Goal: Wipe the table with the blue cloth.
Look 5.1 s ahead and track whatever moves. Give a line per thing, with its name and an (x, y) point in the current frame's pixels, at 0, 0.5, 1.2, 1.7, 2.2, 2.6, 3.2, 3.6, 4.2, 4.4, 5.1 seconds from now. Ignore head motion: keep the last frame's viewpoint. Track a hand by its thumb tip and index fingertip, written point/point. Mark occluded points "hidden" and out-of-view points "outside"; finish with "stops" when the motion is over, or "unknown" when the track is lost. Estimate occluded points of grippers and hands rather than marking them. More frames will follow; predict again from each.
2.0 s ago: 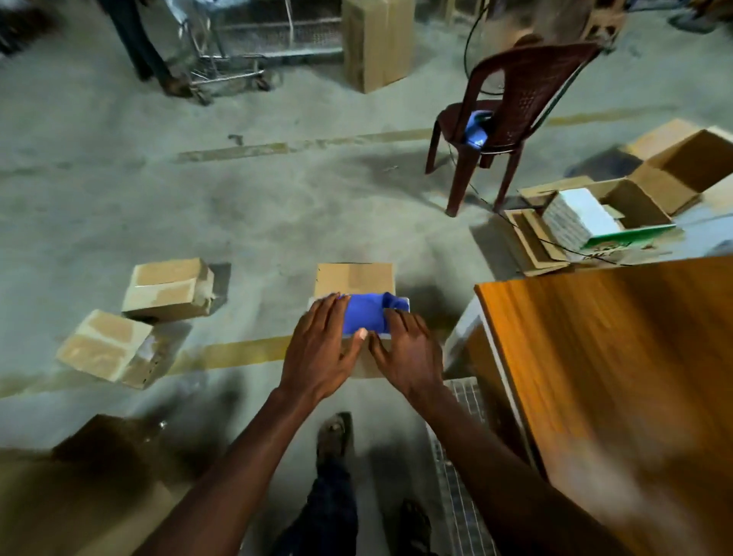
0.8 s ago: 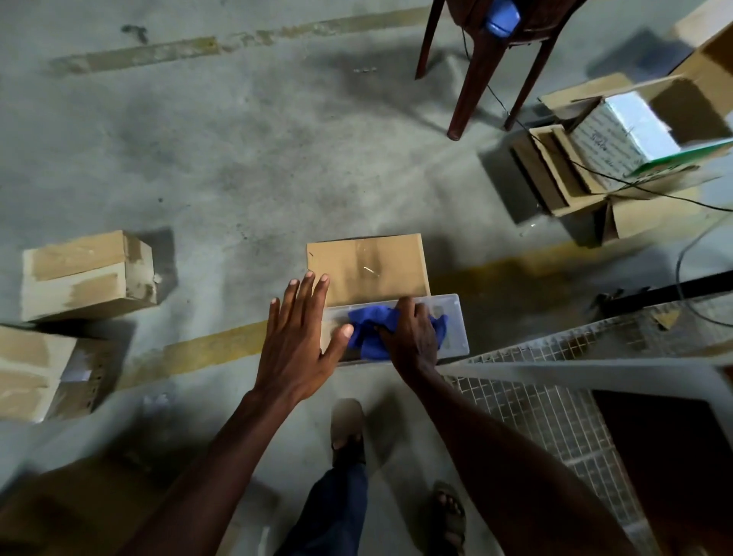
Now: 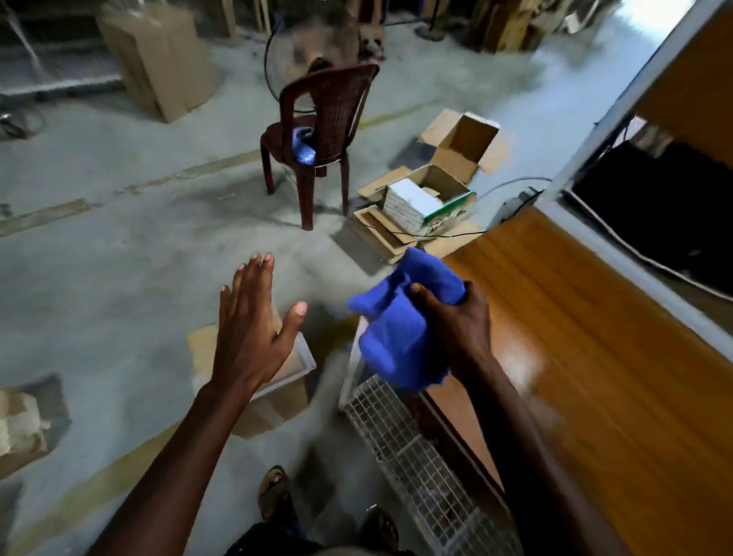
blue cloth: (407, 321) (516, 346) (566, 251) (547, 384) (609, 451) (722, 452) outside outside outside outside outside
left hand: (297, 305)/(268, 260) (455, 314)/(426, 262) (448, 314)/(429, 283) (442, 312)/(427, 284) (443, 311)/(427, 282) (581, 447)/(550, 391) (634, 485)/(598, 422) (623, 480)/(597, 426) outside outside outside
right hand: (415, 286)/(440, 288) (514, 316)/(533, 285) (537, 233)/(543, 230) (496, 394)/(488, 354) (545, 449)/(539, 398) (667, 429)/(664, 398) outside outside outside outside outside

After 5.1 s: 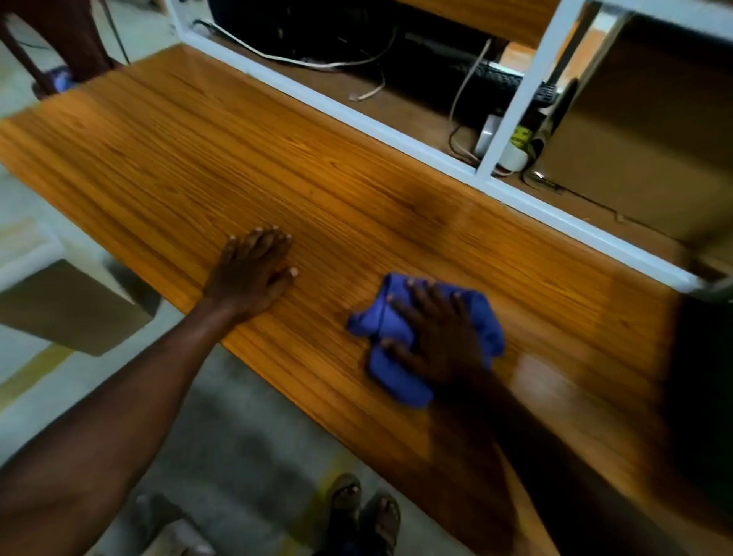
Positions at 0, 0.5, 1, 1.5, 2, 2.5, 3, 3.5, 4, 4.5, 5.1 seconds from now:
blue cloth: (424, 336) (526, 289) (535, 387) (604, 326) outside outside outside outside (354, 403) (175, 265) (52, 173)
left hand: (294, 270)/(287, 235) (379, 326)/(355, 279) (431, 372)/(401, 322) (426, 369)/(398, 320) (544, 479)/(509, 404) outside/(610, 461) (637, 545)/(602, 456) (453, 456)/(434, 394) (286, 312)/(270, 265) (115, 208)/(106, 183) outside
right hand: (386, 341)/(394, 303) (484, 278)/(507, 258) (496, 384)/(507, 346) (570, 302)/(597, 291) (619, 553)/(643, 508) outside outside (523, 542)/(548, 494) (302, 396)/(333, 356) (129, 260)/(159, 243) (9, 171)/(45, 153)

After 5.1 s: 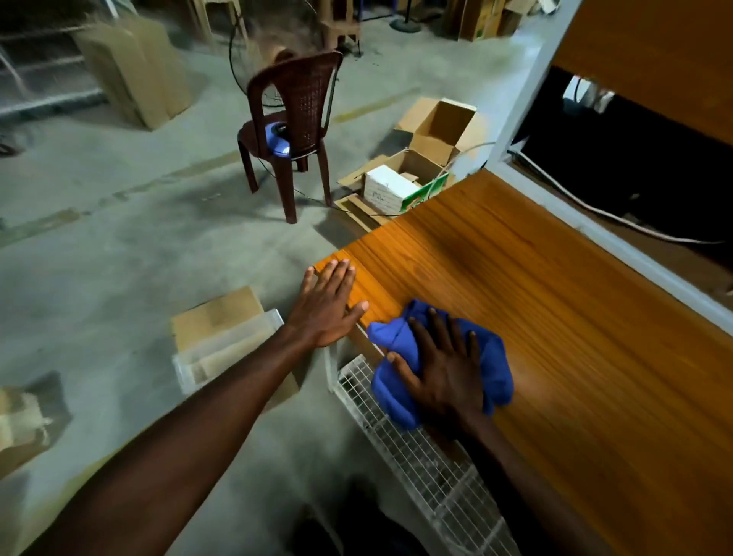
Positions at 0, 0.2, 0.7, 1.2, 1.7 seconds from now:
blue cloth: (438, 363) (387, 312) (260, 265) (226, 339) (234, 349)
left hand: (364, 301)/(349, 264) (325, 269)/(312, 239) (176, 244)/(154, 229) (137, 306)/(116, 294) (149, 321)/(130, 308)
right hand: (397, 355)/(414, 323) (350, 309)/(362, 282) (228, 257)/(232, 247) (204, 336)/(212, 322) (208, 343)/(217, 341)

